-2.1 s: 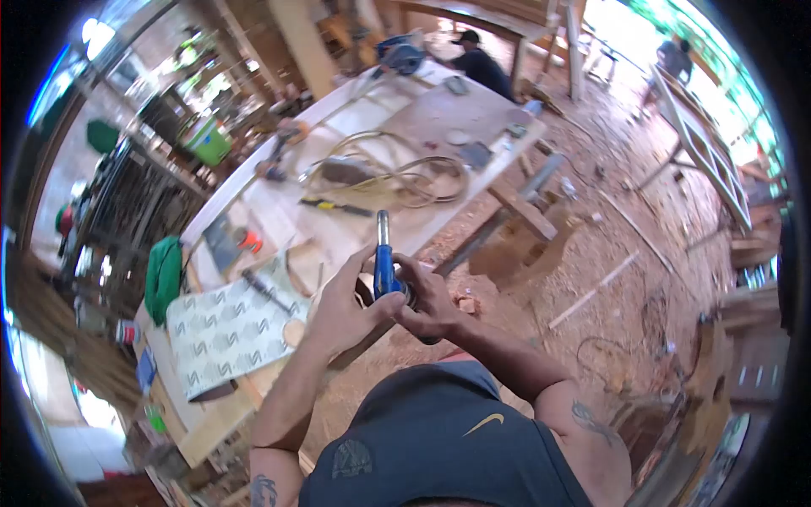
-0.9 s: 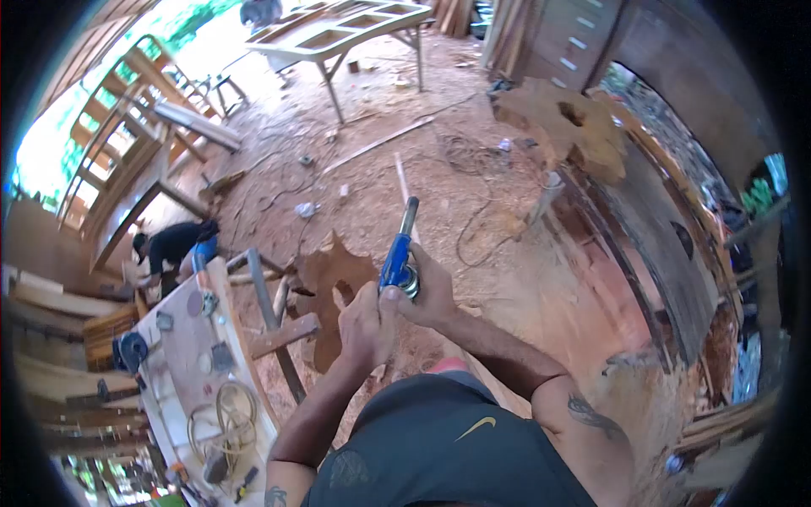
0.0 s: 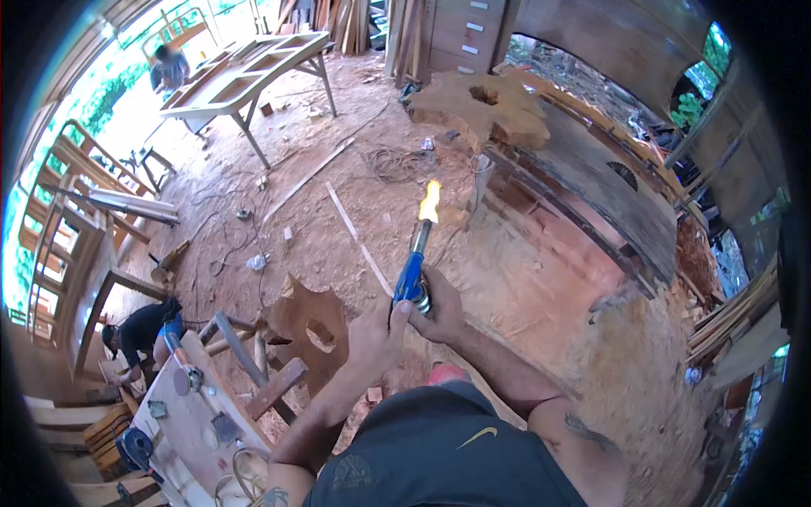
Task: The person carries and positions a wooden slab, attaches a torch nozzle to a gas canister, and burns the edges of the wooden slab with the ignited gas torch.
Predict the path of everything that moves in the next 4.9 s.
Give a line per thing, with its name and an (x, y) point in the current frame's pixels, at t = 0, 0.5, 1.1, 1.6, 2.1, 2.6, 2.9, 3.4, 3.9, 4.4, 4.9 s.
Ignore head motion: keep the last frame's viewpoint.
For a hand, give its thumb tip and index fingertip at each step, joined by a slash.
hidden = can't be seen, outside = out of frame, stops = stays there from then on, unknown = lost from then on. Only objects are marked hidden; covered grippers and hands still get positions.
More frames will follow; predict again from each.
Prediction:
blue gas torch with canister: (413, 284) (458, 225) (460, 177) (415, 140) (415, 150) (422, 140) (435, 147) (419, 139) (416, 142) (415, 144) (410, 150)
left hand: (405, 305)/(394, 314) (453, 239)/(439, 242) (461, 216)/(454, 199) (400, 162)/(402, 145) (294, 210)/(286, 216) (324, 171)/(320, 176) (325, 155)/(321, 161) (317, 161)/(312, 166) (318, 161)/(313, 166) (320, 158)/(316, 163) (322, 155)/(318, 159)
right hand: (402, 306)/(421, 263) (446, 245)/(466, 213) (450, 176)/(465, 158) (399, 144)/(414, 142) (405, 156)/(418, 153) (414, 144)/(426, 142) (422, 147)/(437, 151) (408, 141)/(425, 141) (406, 144)/(421, 145) (407, 146)/(419, 147) (405, 151)/(417, 154)

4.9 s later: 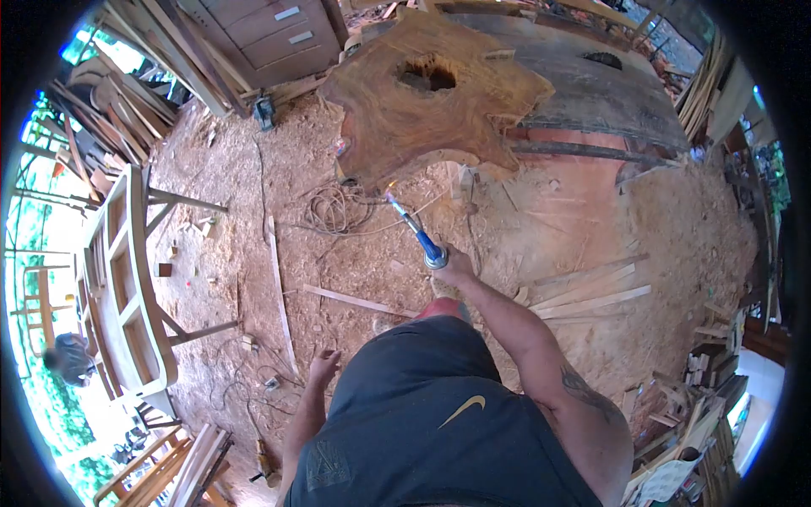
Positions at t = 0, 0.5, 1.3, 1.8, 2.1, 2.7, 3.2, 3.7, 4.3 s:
blue gas torch with canister: (432, 252) (445, 243) (466, 238) (469, 233) (460, 225) (439, 232) (423, 248) (449, 223) (486, 234)
right hand: (432, 264)/(441, 247) (438, 259)/(452, 241) (455, 254)/(473, 239) (455, 248)/(475, 236) (447, 241)/(464, 228) (431, 250)/(445, 232) (423, 265)/(434, 246) (439, 241)/(455, 226) (467, 246)/(487, 237)

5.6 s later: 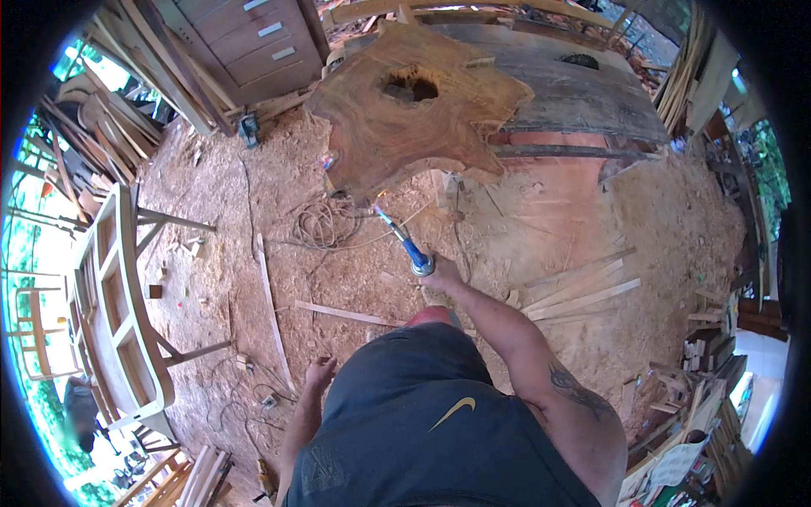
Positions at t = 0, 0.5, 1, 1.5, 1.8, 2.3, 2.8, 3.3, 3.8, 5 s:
blue gas torch with canister: (419, 259) (448, 241) (473, 241) (468, 237) (459, 234) (445, 234) (433, 238) (418, 251) (408, 256) (451, 233)
right hand: (420, 278)/(427, 255) (436, 258)/(452, 243) (456, 253)/(475, 245) (451, 251)/(470, 242) (445, 249)/(464, 237) (433, 251)/(451, 235) (425, 257)/(438, 240) (414, 270)/(426, 249) (399, 273)/(415, 256) (439, 249)/(455, 235)

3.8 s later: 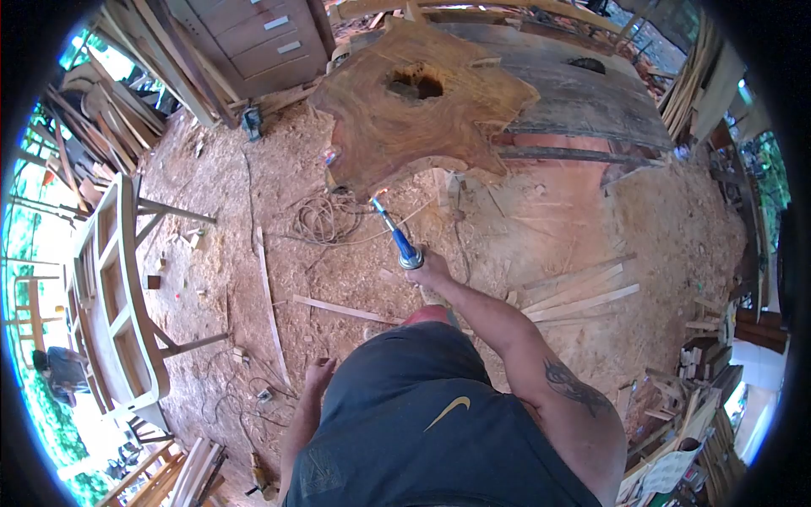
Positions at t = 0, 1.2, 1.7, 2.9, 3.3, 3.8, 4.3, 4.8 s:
blue gas torch with canister: (408, 253) (451, 232) (475, 239) (478, 237) (469, 235) (450, 225) (432, 231) (416, 242)
right hand: (398, 271)/(414, 254) (439, 248)/(456, 234) (456, 250)/(477, 240) (459, 247)/(481, 240) (453, 248)/(472, 238) (437, 242)/(455, 228) (423, 247)/(438, 233) (412, 259)/(422, 240)

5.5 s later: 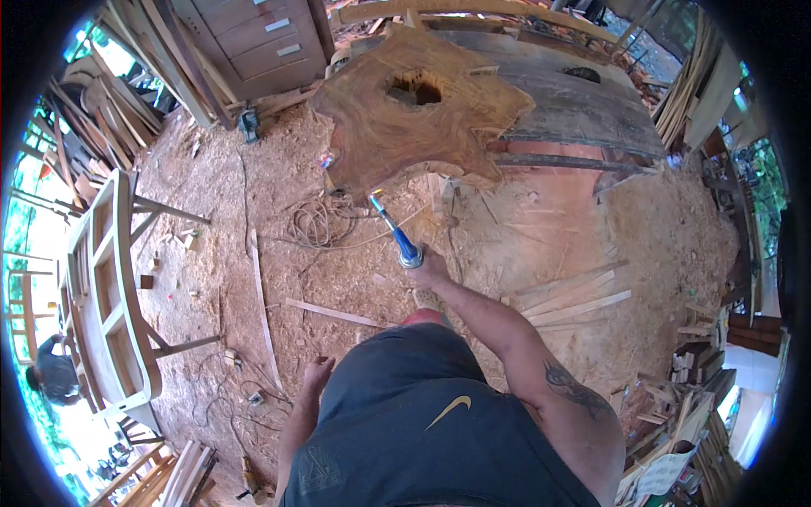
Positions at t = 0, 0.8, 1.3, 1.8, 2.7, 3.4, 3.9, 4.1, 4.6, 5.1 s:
blue gas torch with canister: (408, 251) (408, 262) (404, 264) (407, 265) (405, 266) (401, 267) (405, 266) stops
right hand: (406, 270)/(413, 248) (408, 283)/(419, 261) (403, 283)/(410, 260) (406, 283)/(411, 262) (403, 284)/(412, 264) (399, 285)/(409, 265) (402, 284)/(410, 262) (404, 283)/(411, 263) (407, 282)/(416, 264) (403, 276)/(411, 259)

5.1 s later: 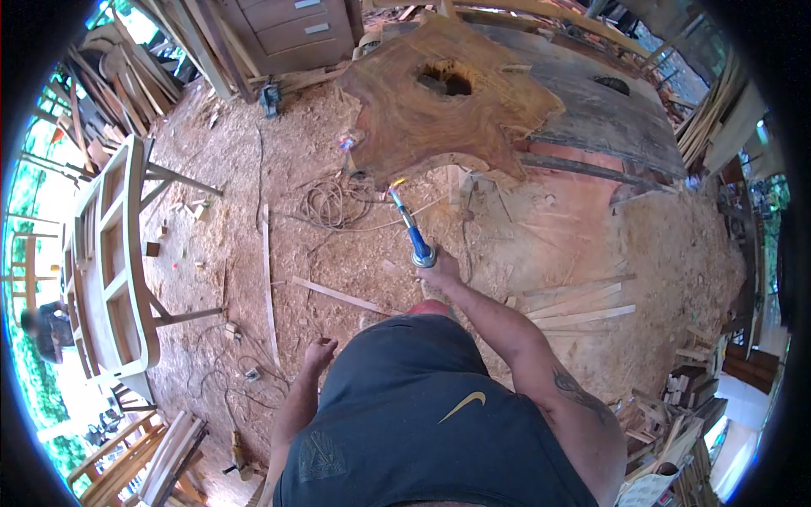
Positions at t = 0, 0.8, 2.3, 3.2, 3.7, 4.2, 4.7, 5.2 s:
blue gas torch with canister: (422, 251) (422, 247) (427, 235) (447, 222) (461, 221) (470, 230) (463, 224) (451, 228)
left hand: (337, 340)/(330, 341) (336, 343)/(329, 344) (337, 342)/(329, 341) (338, 342)/(331, 342) (337, 339)/(330, 339) (325, 342)/(319, 341) (307, 325)/(303, 327) (313, 187)/(309, 181)
right hand: (418, 265)/(428, 249) (421, 263)/(429, 245) (423, 251)/(434, 237) (437, 238)/(453, 225) (447, 236)/(467, 224) (452, 242)/(472, 235) (447, 237)/(469, 227) (442, 235)/(459, 225)

